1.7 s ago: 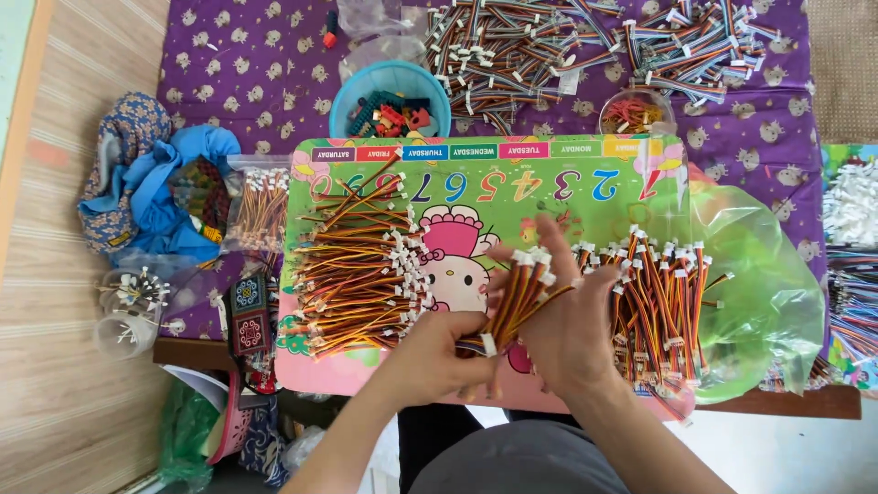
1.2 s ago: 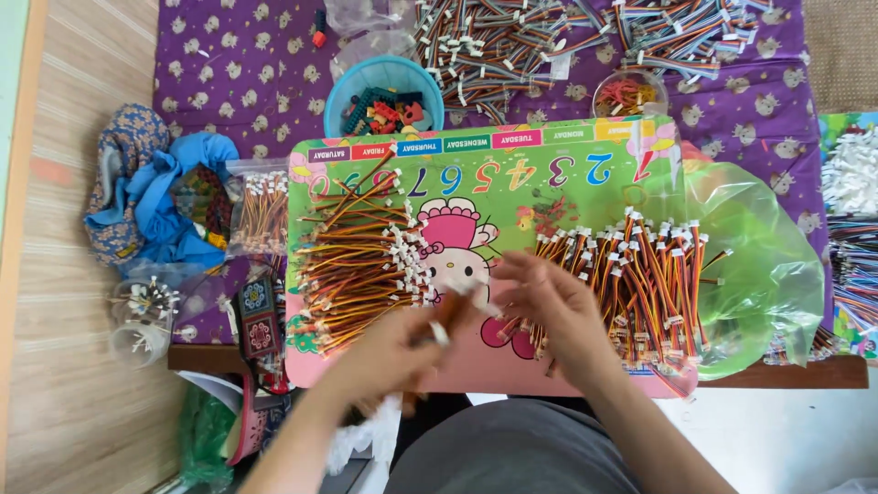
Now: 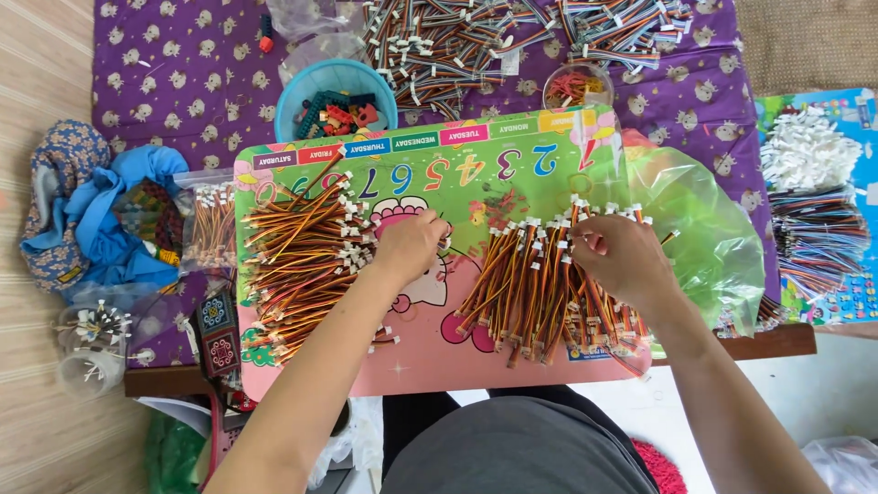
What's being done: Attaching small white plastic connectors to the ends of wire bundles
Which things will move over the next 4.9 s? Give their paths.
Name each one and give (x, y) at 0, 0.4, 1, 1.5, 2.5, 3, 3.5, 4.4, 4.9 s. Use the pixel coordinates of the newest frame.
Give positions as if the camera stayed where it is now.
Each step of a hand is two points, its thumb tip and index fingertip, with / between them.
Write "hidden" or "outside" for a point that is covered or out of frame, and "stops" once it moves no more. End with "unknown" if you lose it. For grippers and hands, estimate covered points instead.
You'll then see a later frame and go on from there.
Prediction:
short multicolored cable with wide white connector: (440, 243) (445, 245) (497, 295) (495, 308) (495, 296) (436, 260) (448, 258) (443, 294) (476, 306)
small bunch of orange wires with white connectors: hidden (606, 262) (536, 292) (534, 296) (532, 305) (728, 277) (616, 288) (594, 269) (564, 327)
left hand: (431, 243)/(439, 240) (451, 253)/(459, 237) (522, 285)/(532, 271) (534, 322)/(534, 274) (503, 299)/(508, 279) (460, 269)/(456, 247) (473, 268)/(472, 257) (446, 298)/(448, 287) (505, 314)/(504, 302)
right hand: (575, 243)/(573, 239) (617, 240)/(608, 235) (541, 284)/(536, 261) (532, 287)/(516, 287) (515, 292)/(501, 289) (712, 214)/(728, 230) (590, 267)/(593, 270) (594, 264)/(598, 257) (510, 291)/(532, 233)

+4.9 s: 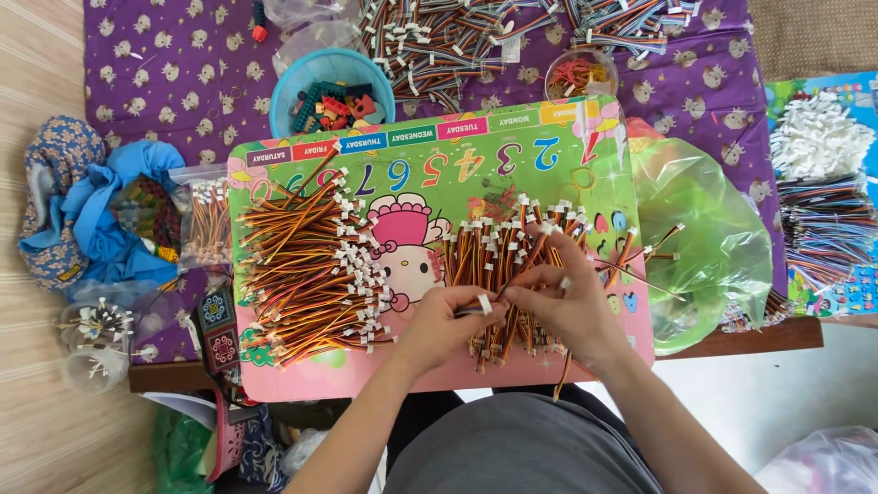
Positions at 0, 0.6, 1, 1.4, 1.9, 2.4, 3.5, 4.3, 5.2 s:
short multicolored cable with wide white connector: (475, 307) (438, 315) (430, 234) (464, 281) (467, 274) (468, 292) (413, 266) (479, 285) (474, 333)
small bunch of orange wires with white connectors: (565, 329) (586, 327) (579, 325) (544, 316) (547, 333) (566, 345) (585, 349) (579, 351) (578, 364)
left hand: (505, 316)/(504, 303) (464, 333)/(466, 333) (429, 244)/(432, 232) (472, 300)/(473, 287) (484, 287)/(485, 278) (487, 302)/(493, 286) (421, 277)/(422, 266) (492, 294)/(486, 283) (497, 332)/(500, 317)
right hand: (509, 293)/(533, 232) (537, 271)/(528, 264) (531, 284)/(520, 276) (484, 281)/(479, 285) (496, 282)/(488, 282) (504, 295)/(506, 261) (542, 289)/(531, 283) (526, 297)/(515, 296) (508, 327)/(498, 310)

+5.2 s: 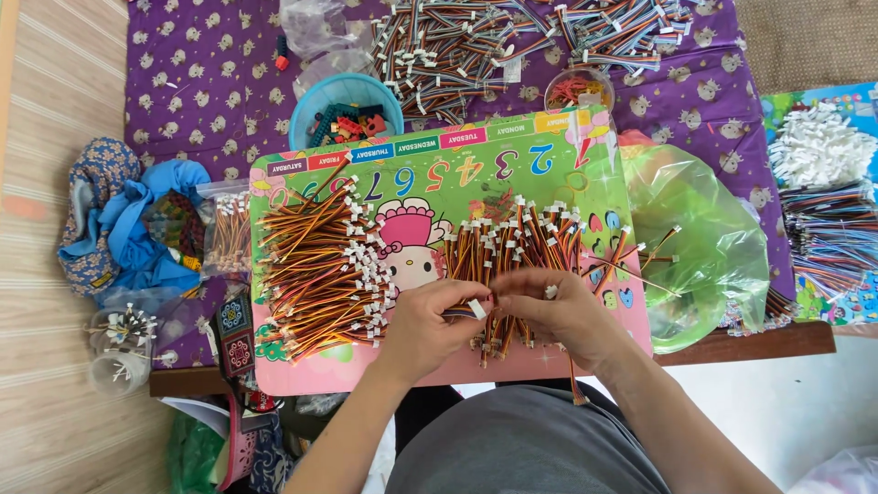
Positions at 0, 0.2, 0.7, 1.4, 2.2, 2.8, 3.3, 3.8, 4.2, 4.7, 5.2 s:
short multicolored cable with wide white connector: (466, 310) (468, 310) (466, 315) (440, 283) (433, 261) (485, 273) (495, 287) (494, 293) (499, 295) (424, 263) (426, 268)
small bunch of orange wires with white connectors: (565, 340) (569, 340) (567, 341) (565, 340) (661, 272) (627, 269) (584, 305) (579, 310) (567, 312) (681, 274) (657, 238)
left hand: (488, 309)/(491, 295) (482, 311)/(491, 295) (496, 341)/(495, 288) (463, 299)/(454, 283) (439, 270)/(441, 252) (519, 279)/(525, 265) (511, 291)/(519, 266) (516, 314)/(517, 266) (509, 290)/(511, 270) (429, 266)/(427, 260) (432, 277)/(428, 266)
right hand: (499, 307)/(491, 293) (501, 303)/(496, 289) (503, 297)/(494, 298) (515, 299)/(503, 306) (624, 259)/(629, 255) (576, 261)/(573, 249) (533, 279)/(525, 282) (535, 279)/(524, 286) (521, 280)/(514, 290) (672, 199)/(702, 225) (615, 225)/(631, 221)

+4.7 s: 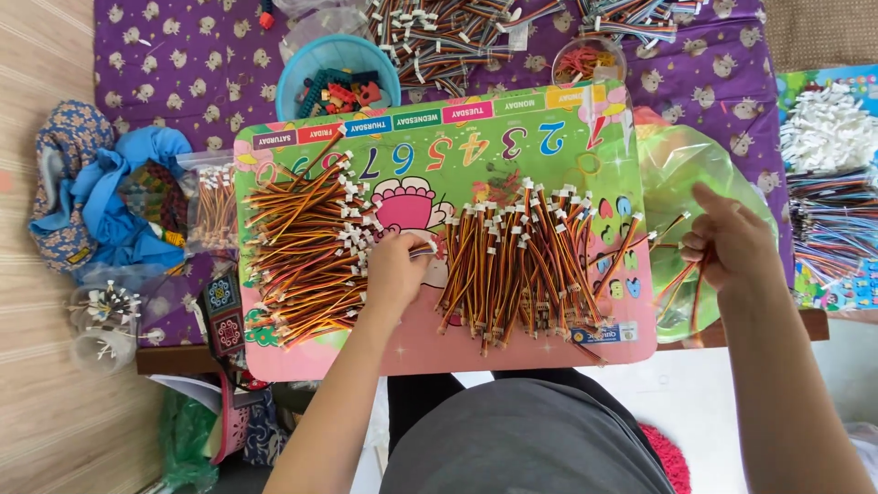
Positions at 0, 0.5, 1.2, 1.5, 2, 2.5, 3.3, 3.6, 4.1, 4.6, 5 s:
short multicolored cable with wide white connector: (424, 248) (426, 254) (426, 255) (429, 248) (493, 282) (489, 294) (493, 297) (486, 295) (492, 305) (425, 249) (429, 245)
small bunch of orange wires with white connectors: (697, 268) (668, 226) (669, 231) (686, 230) (571, 309) (572, 313) (575, 317) (569, 318) (564, 319) (660, 287) (721, 273)
left hand: (429, 252)/(428, 245) (432, 263)/(429, 252) (424, 271)/(421, 264) (439, 254)/(440, 246) (496, 289)/(512, 260) (504, 302)/(513, 281) (502, 300)/(514, 288) (498, 299)/(509, 280) (498, 310)/(501, 288) (428, 255)/(433, 240) (430, 252)/(431, 242)
right hand: (693, 188)/(723, 217) (626, 211)/(642, 207) (631, 224)/(637, 214) (645, 216)/(647, 218) (518, 300)/(514, 293) (517, 290)/(509, 289) (529, 295)/(518, 294) (514, 291)/(504, 289) (510, 304)/(500, 298) (668, 237)/(685, 255) (687, 218)/(687, 222)

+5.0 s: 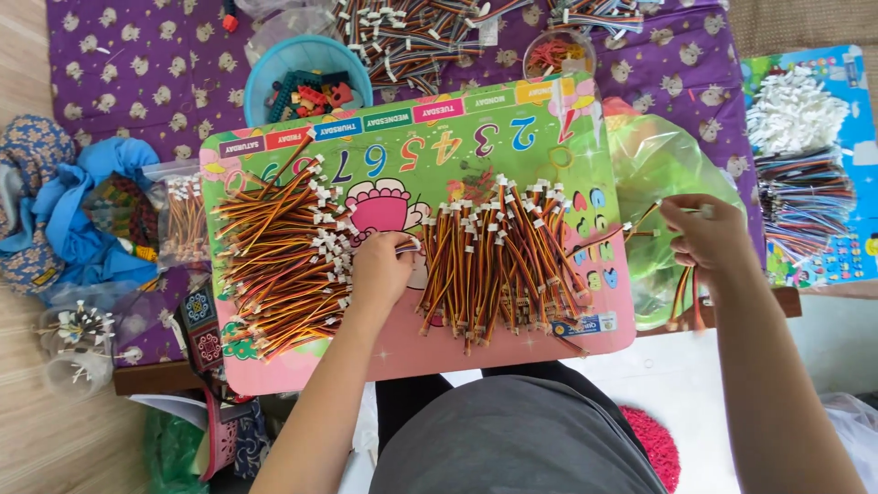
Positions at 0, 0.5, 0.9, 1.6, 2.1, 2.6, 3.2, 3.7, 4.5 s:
short multicolored cable with wide white connector: (407, 246) (394, 235) (389, 241) (477, 285) (464, 295) (474, 298) (393, 249) (404, 254) (420, 259)
small bunch of orange wires with white connectors: (694, 258) (683, 251) (684, 244) (566, 297) (555, 306) (555, 315) (633, 283) (565, 332) (635, 190)
left hand: (409, 252)/(410, 242) (402, 244)/(399, 252) (404, 245)/(407, 251) (487, 289)/(503, 267) (498, 314)/(496, 267) (494, 316)/(491, 280) (404, 264)/(401, 245) (409, 264)/(402, 259) (458, 262)/(455, 246)
right hand: (659, 206)/(660, 210) (627, 211)/(639, 217) (611, 205)/(613, 199) (504, 277)/(512, 250) (506, 279)/(491, 279) (485, 292)/(475, 289) (623, 233)/(632, 249) (535, 289)/(537, 309) (604, 186)/(650, 197)

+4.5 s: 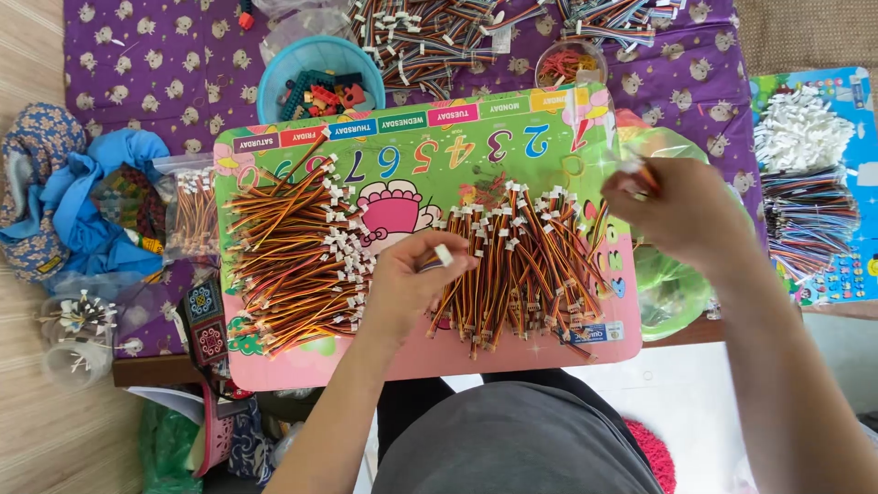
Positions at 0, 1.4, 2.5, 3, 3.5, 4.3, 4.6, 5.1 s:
short multicolored cable with wide white connector: (434, 259) (507, 285) (404, 241) (424, 233) (414, 237) (439, 245) (462, 268) (461, 275)
small bunch of orange wires with white connectors: (649, 199) (597, 284) (665, 257) (613, 223) (594, 217) (525, 259) (530, 279) (539, 277)
left hand: (472, 263)/(468, 248) (511, 279)/(529, 261) (413, 252)/(414, 240) (420, 265)/(422, 257) (415, 242)/(416, 240) (442, 259)/(450, 245) (469, 274)/(477, 265) (470, 277)/(473, 267)
right hand: (619, 194)/(664, 206) (538, 268)/(527, 263) (645, 222)/(653, 248) (586, 223)/(597, 238) (555, 214)/(553, 208) (475, 246)/(477, 264) (482, 262)/(482, 271) (488, 270)/(483, 264)

